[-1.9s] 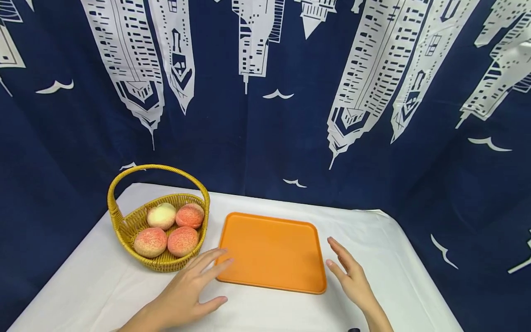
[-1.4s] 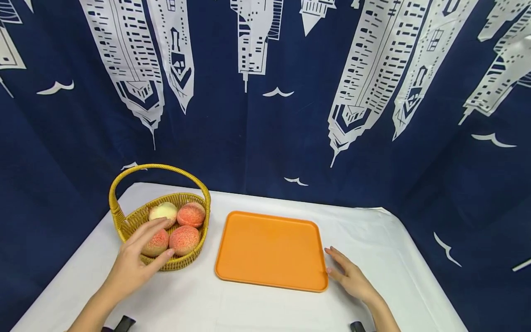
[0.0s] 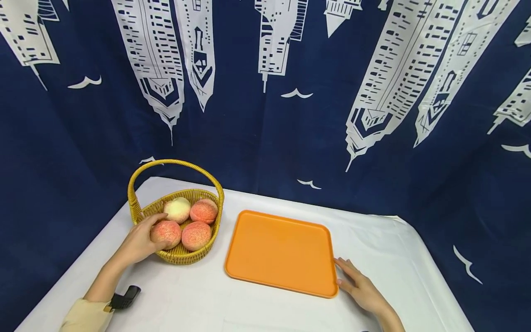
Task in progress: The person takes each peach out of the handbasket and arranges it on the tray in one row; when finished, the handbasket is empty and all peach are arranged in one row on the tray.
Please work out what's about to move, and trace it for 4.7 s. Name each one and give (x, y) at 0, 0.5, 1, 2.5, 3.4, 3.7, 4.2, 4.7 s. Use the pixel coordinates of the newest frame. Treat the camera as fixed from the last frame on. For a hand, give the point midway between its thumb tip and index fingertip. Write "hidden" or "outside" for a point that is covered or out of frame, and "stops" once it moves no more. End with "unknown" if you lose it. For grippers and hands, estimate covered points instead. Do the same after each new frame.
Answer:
pink and yellow peach: (167, 234) (165, 235) (165, 230) (210, 225) (316, 247) (318, 247) (322, 249) (323, 250)
left hand: (174, 229) (175, 231) (174, 224) (218, 224) (325, 246) (327, 247) (331, 249) (332, 249)

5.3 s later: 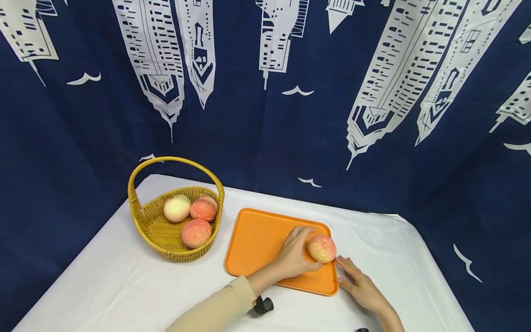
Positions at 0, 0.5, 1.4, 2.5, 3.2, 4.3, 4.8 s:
pink speckled peach: (196, 233) (196, 233) (196, 233) (196, 233) (191, 220) (246, 224) (286, 236)
left hand: (325, 248) (267, 242) (194, 220) (204, 231) (198, 217) (254, 222) (295, 235)

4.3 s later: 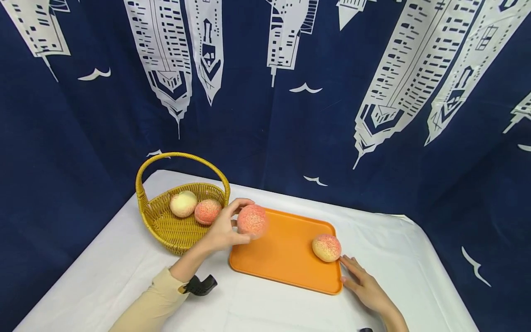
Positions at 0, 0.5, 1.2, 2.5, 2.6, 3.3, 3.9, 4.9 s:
pink speckled peach: (252, 221) (291, 234) (299, 240) stops
left hand: (260, 220) (301, 233) (309, 239) (310, 240) (310, 239) (283, 238) (208, 205) (211, 211)

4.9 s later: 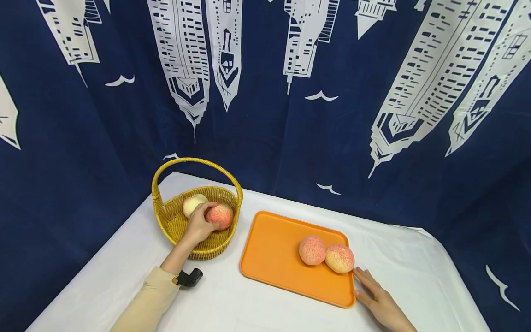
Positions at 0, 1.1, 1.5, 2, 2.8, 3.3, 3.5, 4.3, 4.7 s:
reddish pink peach: (220, 217) (220, 217) (219, 218) (219, 217) (206, 202) (236, 212) (250, 220) (284, 238) (285, 240)
left hand: (224, 214) (223, 217) (224, 217) (224, 215) (211, 200) (242, 211) (257, 217) (292, 236) (294, 239)

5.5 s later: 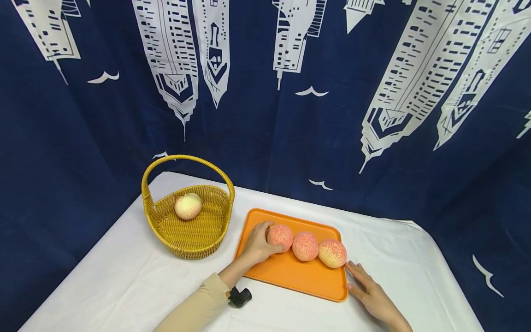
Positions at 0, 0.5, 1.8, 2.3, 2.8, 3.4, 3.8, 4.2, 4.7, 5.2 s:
pale yellow peach: (187, 206) (187, 206) (187, 206) (189, 205) (192, 206) (190, 205) (190, 201) (194, 203) (221, 216) (252, 228)
left hand: (285, 234) (297, 233) (189, 195) (191, 198) (195, 203) (195, 202) (195, 199) (198, 203) (226, 216) (256, 227)

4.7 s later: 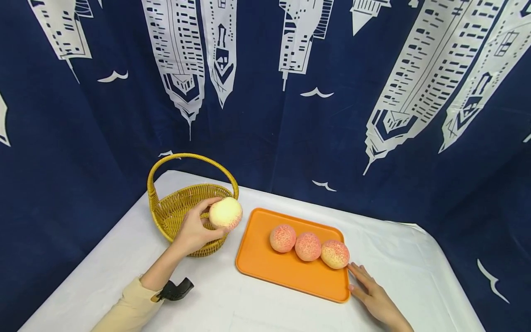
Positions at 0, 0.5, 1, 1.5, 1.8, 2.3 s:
pale yellow peach: (226, 214) (255, 226) (257, 228) stops
left hand: (230, 214) (260, 226) (262, 229) stops

